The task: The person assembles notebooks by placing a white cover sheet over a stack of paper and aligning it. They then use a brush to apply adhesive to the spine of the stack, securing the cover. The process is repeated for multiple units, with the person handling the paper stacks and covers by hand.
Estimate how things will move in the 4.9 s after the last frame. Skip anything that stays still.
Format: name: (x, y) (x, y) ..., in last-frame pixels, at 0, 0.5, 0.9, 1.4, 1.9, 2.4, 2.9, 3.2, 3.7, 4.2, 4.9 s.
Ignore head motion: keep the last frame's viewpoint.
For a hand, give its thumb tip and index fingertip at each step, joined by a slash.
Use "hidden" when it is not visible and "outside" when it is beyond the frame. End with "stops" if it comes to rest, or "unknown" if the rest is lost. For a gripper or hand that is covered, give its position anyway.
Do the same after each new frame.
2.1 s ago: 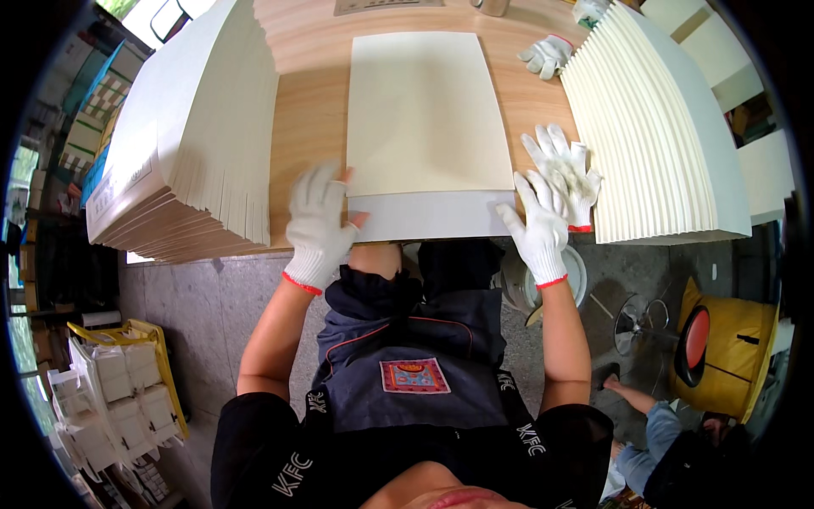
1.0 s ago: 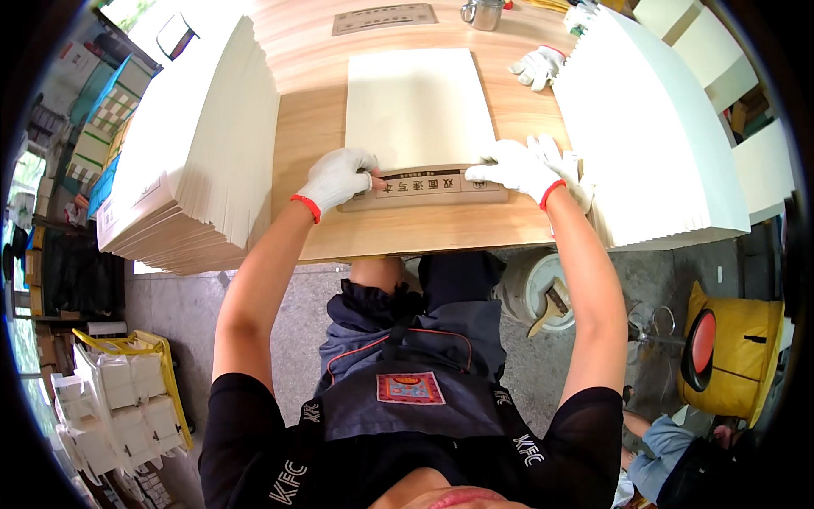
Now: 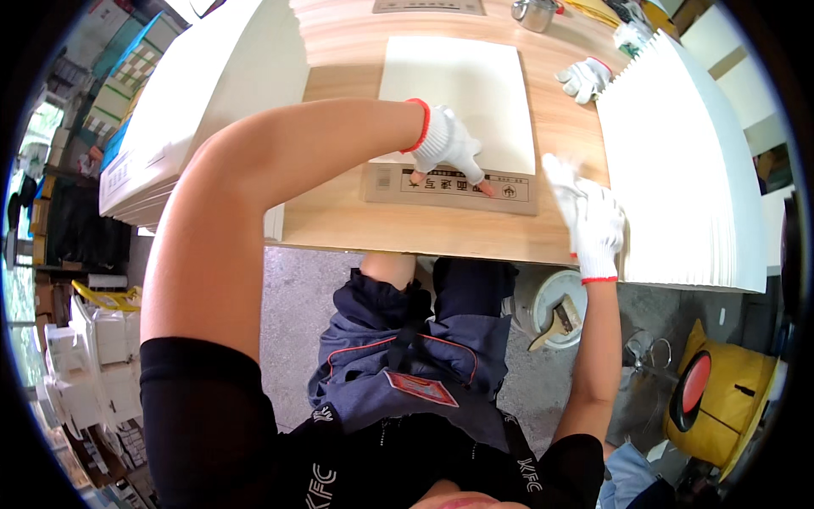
cream paper pad: (458, 102) (458, 102) (458, 102) (458, 102) (464, 110) (438, 112) (132, 64) (126, 113) (96, 127) (96, 127) (118, 129)
brown printed cover strip with white back: (452, 187) (466, 189) (470, 189) (463, 183) (449, 176) (443, 172) (174, 180) (151, 151) (118, 175) (118, 175) (122, 188)
loose white work glove with red cuff: (570, 197) (362, 207) (389, 201) (567, 187) (582, 205) stops
left hand: (416, 172)/(481, 191) (431, 168)/(487, 190) (418, 169)/(475, 186) (448, 214)/(474, 202) (381, 183)/(386, 178) (364, 151)/(370, 148) (98, 202)/(101, 164) (107, 174)/(112, 166) (129, 191)/(101, 177) (159, 200)/(141, 181) (162, 182)/(162, 172)
right hand: (582, 201)/(578, 180) (390, 206)/(390, 199) (391, 211)/(396, 192) (553, 185)/(556, 171) (532, 206)/(518, 186) (531, 151)/(540, 152) (384, 39)/(390, 17) (221, 52)/(262, 55) (257, 86)/(274, 71) (260, 183)/(244, 140) (204, 168)/(191, 147)

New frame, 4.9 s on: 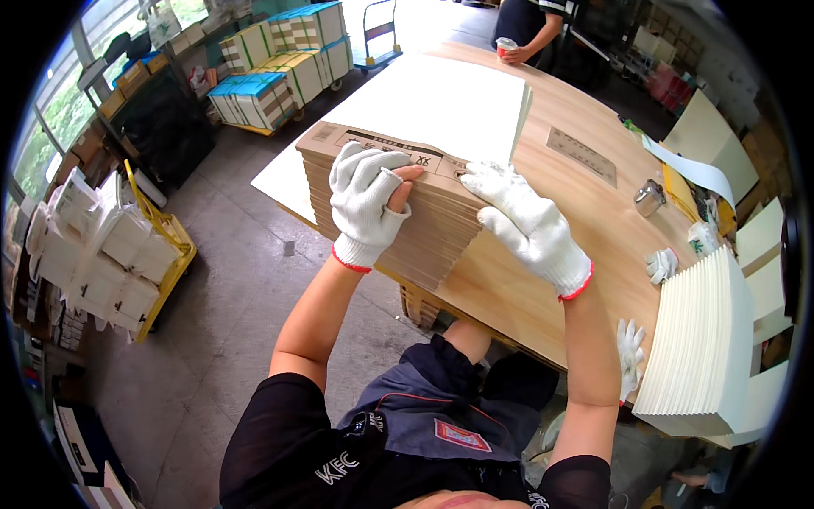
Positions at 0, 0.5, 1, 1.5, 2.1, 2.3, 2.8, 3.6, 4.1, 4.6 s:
cream paper pad: (432, 111) (424, 104) (420, 108) (423, 107) (428, 106) (424, 109) (442, 96) stops
brown printed cover strip with white back: (388, 154) (381, 144) (383, 149) (377, 144) (370, 141) (369, 147) (420, 148) stops
brown printed cover strip with white back: (582, 157) (582, 157) (582, 157) (582, 157) (582, 157) (582, 157) (582, 157) (589, 160) (589, 158) (634, 178)
left hand: (412, 181)/(415, 173) (520, 239)/(518, 177) (346, 143)/(305, 112) (328, 142)/(322, 115) (340, 153)/(322, 118) (337, 153)/(319, 117) (518, 357)/(530, 325) (573, 162)/(573, 154) (569, 150)/(569, 146) (616, 154)/(613, 150)
right hand: (486, 212)/(476, 186) (514, 176)/(487, 179) (516, 179)/(485, 184) (461, 201)/(474, 183) (413, 200)/(429, 148) (457, 215)/(441, 160) (529, 277)/(552, 232) (607, 359)/(623, 333) (602, 363)/(615, 340) (624, 346)/(640, 329)

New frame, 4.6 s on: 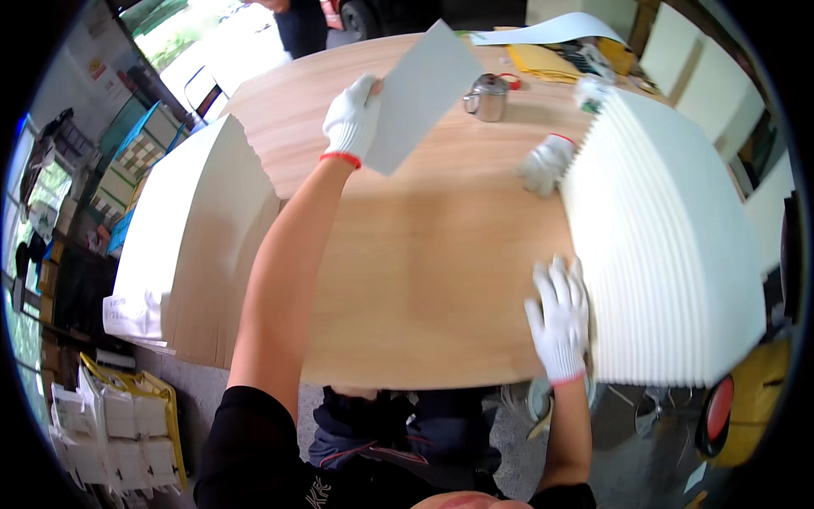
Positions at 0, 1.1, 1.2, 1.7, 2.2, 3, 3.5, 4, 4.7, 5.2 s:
brown printed cover strip with white back: (417, 97) (458, 413) (457, 408) (433, 431) (428, 404) (424, 419) (423, 400) (412, 346) (416, 363) (416, 363)
left hand: (376, 90)/(376, 87) (431, 389)/(431, 386) (432, 387)/(434, 383) (425, 406)/(448, 388) (424, 388)/(438, 364) (424, 400)/(437, 379) (428, 381)/(445, 360) (418, 308)/(423, 289) (433, 301)/(457, 243) (678, 309)/(700, 289)
right hand: (531, 303)/(543, 272) (498, 381)/(487, 357) (499, 381)/(489, 357) (491, 385)/(456, 353) (484, 373)/(465, 347) (491, 379)/(465, 341) (516, 353)/(485, 333) (499, 408)/(488, 396) outside outside/(519, 503)

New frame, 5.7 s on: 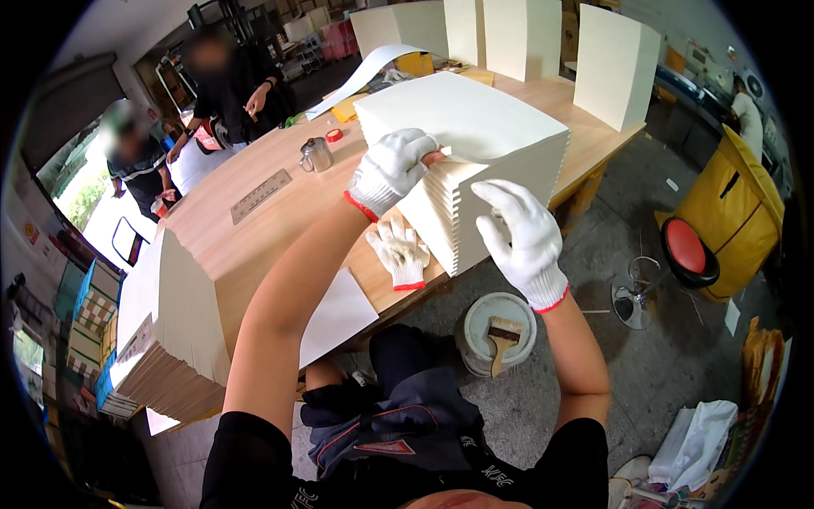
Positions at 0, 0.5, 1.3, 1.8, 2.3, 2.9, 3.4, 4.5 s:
brown printed cover strip with white back: (331, 316) (331, 316) (331, 316) (331, 316) (319, 342) stops
cream paper pad: (460, 117) (467, 118) (399, 145) (285, 279) stops
left hand: (433, 156)/(428, 154) (409, 127)/(431, 159) (321, 186)/(334, 183) (260, 325)/(262, 313) (290, 363)/(262, 342) (292, 364)/(269, 345) (290, 364)/(270, 351) (305, 369)/(288, 340)
right hand: (483, 218)/(478, 191) (476, 209)/(462, 171) (535, 164)/(501, 189) (339, 268)/(358, 269) (365, 304)/(370, 272) stops

